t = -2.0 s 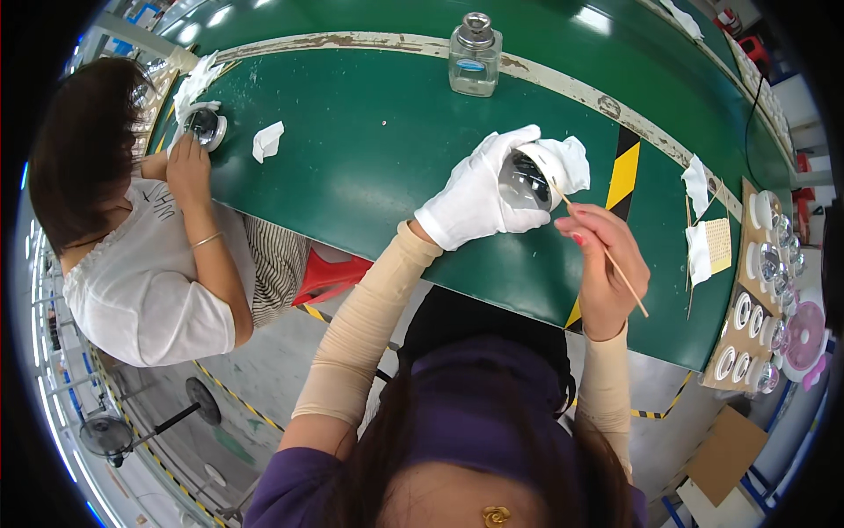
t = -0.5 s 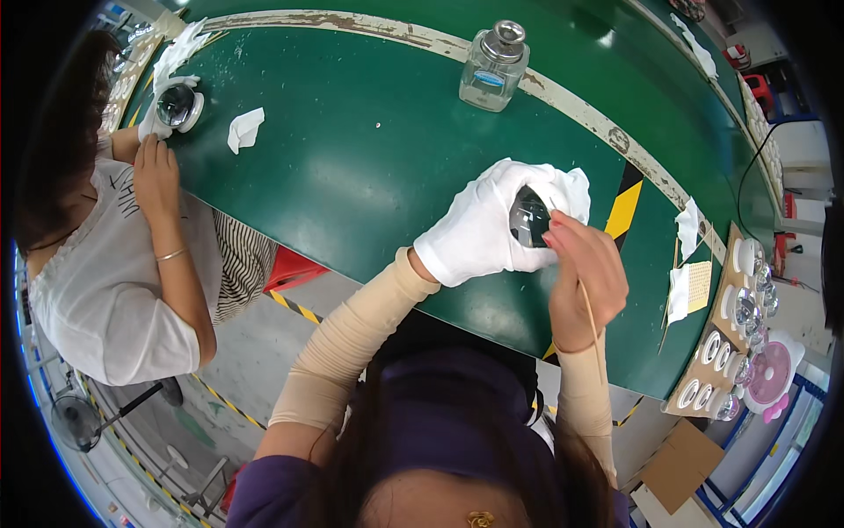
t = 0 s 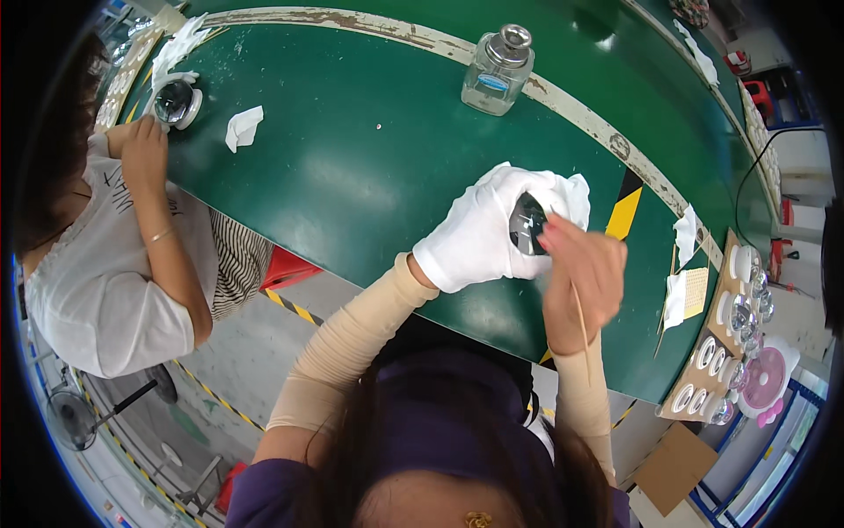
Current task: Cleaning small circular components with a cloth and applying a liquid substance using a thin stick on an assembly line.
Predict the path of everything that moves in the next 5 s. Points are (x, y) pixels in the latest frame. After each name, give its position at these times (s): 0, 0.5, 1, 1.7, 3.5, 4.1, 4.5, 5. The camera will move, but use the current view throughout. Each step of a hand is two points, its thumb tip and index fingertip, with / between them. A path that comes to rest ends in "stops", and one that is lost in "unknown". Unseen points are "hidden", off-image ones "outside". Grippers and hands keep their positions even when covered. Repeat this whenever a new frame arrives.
thin wooden stick: (579, 309) (595, 300) (588, 297) (596, 291) (585, 237) (608, 282) (618, 291) (616, 273)
right hand: (554, 236)/(551, 229) (554, 244)/(561, 236) (554, 232)/(555, 226) (561, 236)/(562, 229) (577, 231)/(575, 226) (563, 229)/(562, 224) (567, 233)/(567, 229) (562, 225)/(565, 223)

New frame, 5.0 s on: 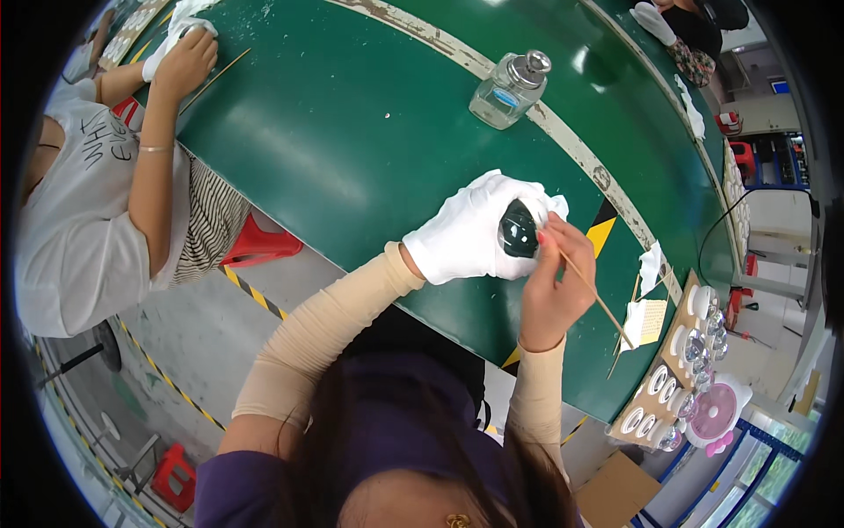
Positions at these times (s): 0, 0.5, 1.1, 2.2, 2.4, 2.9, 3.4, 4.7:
thin wooden stick: (588, 285) (582, 304) (594, 293) (576, 263) (588, 274) (588, 282) (550, 279) (599, 267)
white cleaning cloth: (558, 207) (558, 207) (558, 207) (558, 207) (558, 207) (567, 225) (539, 216) (542, 218)
left hand: (528, 260)/(539, 209) (533, 262)/(538, 210) (533, 263)/(538, 214) (524, 262)/(533, 198) (520, 263)/(527, 193) (515, 264)/(528, 187) (524, 262)/(529, 189) (523, 261)/(540, 200)
right hand: (544, 236)/(547, 235) (545, 249)/(544, 246) (549, 246)/(548, 240) (542, 224)/(544, 218) (573, 229)/(576, 217) (573, 238)/(577, 237) (534, 224)/(539, 217) (549, 237)/(549, 222)

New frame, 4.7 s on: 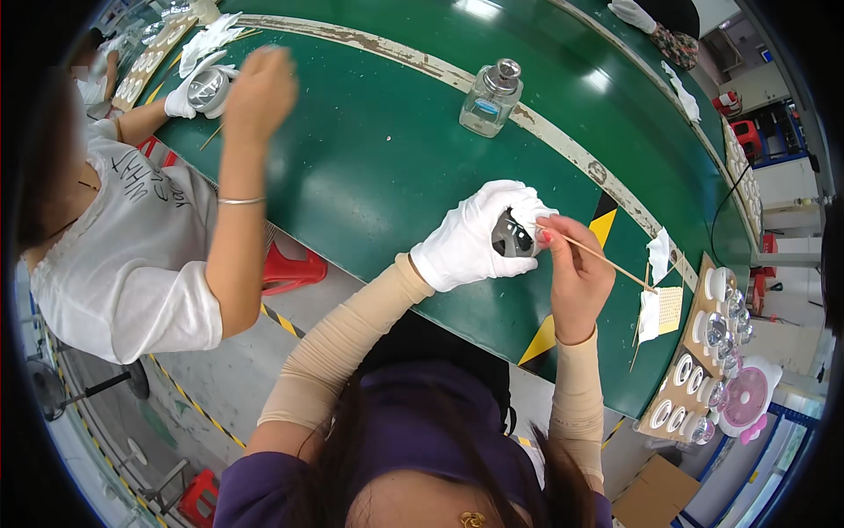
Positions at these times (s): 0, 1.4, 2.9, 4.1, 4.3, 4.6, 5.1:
thin wooden stick: (597, 256) (582, 306) (589, 263) (565, 309) (565, 311) (563, 316) (557, 317)
white cleaning cloth: (534, 216) (530, 210) (523, 191) (550, 243) stops
right hand: (546, 234)/(544, 219) (547, 253)/(544, 241) (541, 226)/(543, 220) (541, 268)/(541, 262) (538, 262)/(542, 256) (537, 266)/(542, 259) (533, 269)/(542, 262)

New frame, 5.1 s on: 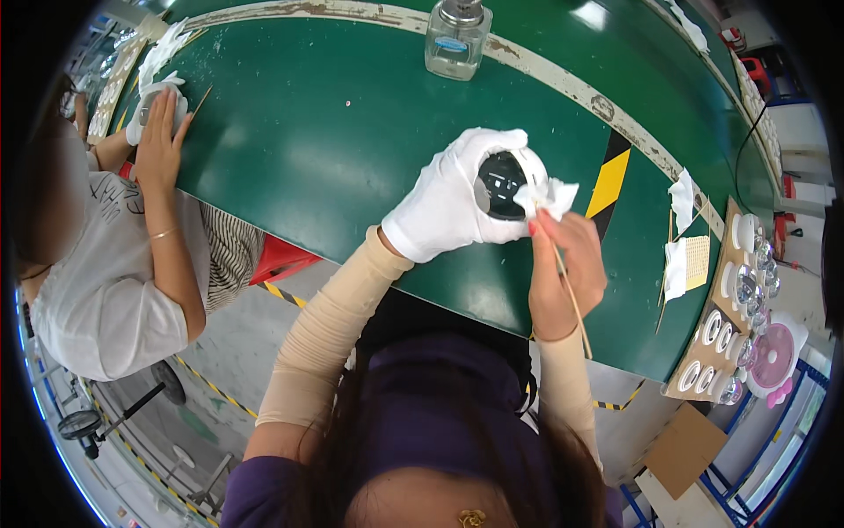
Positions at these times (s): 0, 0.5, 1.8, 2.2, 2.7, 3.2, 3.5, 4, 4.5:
thin wooden stick: (568, 286) (568, 285) (569, 271) (577, 271) (569, 277) (570, 297) (572, 295) (572, 283) (571, 297)
white cleaning cloth: (547, 199) (552, 209) (559, 200) (558, 184) (558, 192) (561, 206) (559, 206) (557, 190) (529, 224)
left hand: (527, 232)/(521, 146) (525, 230)/(521, 141) (518, 227)/(504, 130) (524, 230)/(509, 142) (526, 227)/(511, 142) (528, 229)/(502, 136) (526, 226)/(512, 140) (518, 216)/(518, 142) (518, 225)/(513, 148)
right hand: (537, 231)/(545, 221) (533, 235)/(544, 226) (537, 226)/(541, 215) (534, 214)/(541, 204) (535, 219)/(539, 211) (537, 234)/(541, 224) (537, 227)/(540, 219) (525, 207)/(532, 200) (504, 223)/(509, 220)

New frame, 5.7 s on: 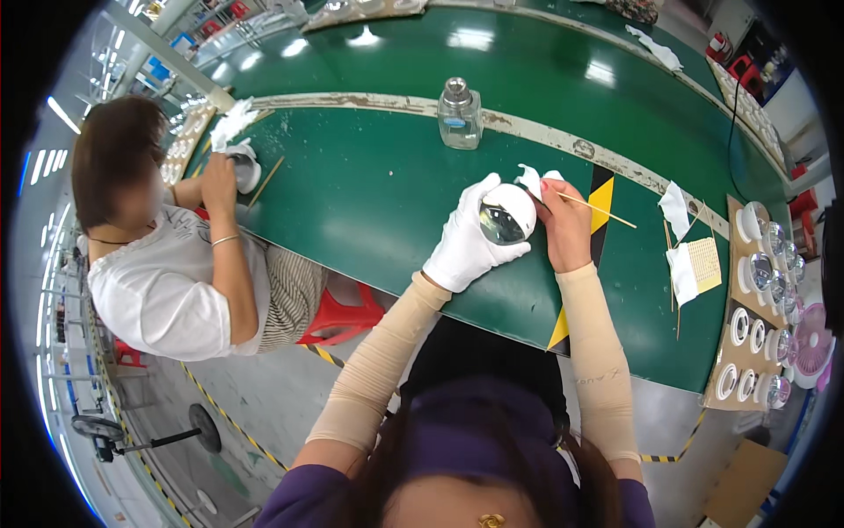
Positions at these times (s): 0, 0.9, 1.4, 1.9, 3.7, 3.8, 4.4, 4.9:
thin wooden stick: (591, 206) (694, 363) (679, 429) hidden (580, 204) (585, 211) (583, 211) (591, 233)
white cleaning cloth: (537, 181) (664, 324) (666, 402) (625, 422) (514, 194) (512, 199) (505, 199) (520, 208)
left hand: (524, 250)/(491, 176) (430, 262)/(413, 242) (385, 281)/(387, 282) (392, 289)/(385, 294) (522, 244)/(506, 175) (524, 247)/(505, 177) (522, 243)/(497, 175) (527, 248)/(499, 176)
right hand: (540, 184)/(533, 181) (671, 335)/(673, 325) (673, 414)/(679, 409) (615, 436)/(634, 423) (516, 207)/(517, 206) (517, 209)/(519, 209) (516, 206)/(518, 205) (528, 215)/(531, 215)

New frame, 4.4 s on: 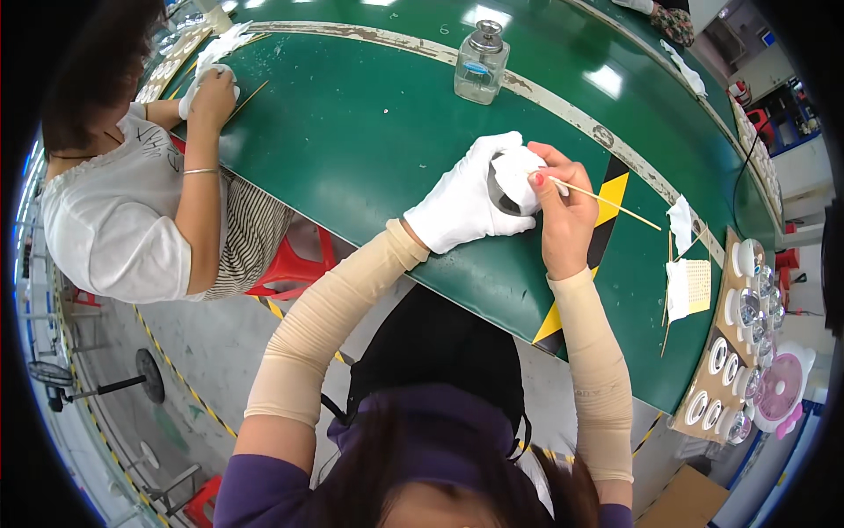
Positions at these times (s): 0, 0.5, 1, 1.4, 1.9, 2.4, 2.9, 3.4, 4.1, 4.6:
thin wooden stick: (604, 202) (607, 227) (610, 229) (588, 251) (562, 267) (574, 270) (582, 270) (581, 267) (590, 264) (595, 251)
white cleaning cloth: (520, 168) (534, 182) (538, 193) (540, 176) (522, 187) (542, 187) (549, 195) (547, 184) (555, 194) (546, 171)
right hand: (529, 178)/(533, 178) (542, 191)/(544, 192) (547, 196)/(549, 197) (522, 205)/(530, 202) (515, 207)/(525, 207) (533, 204)/(544, 206) (543, 201)/(546, 206) (542, 197)/(546, 200) (545, 195)/(551, 200) (541, 184)/(544, 187)

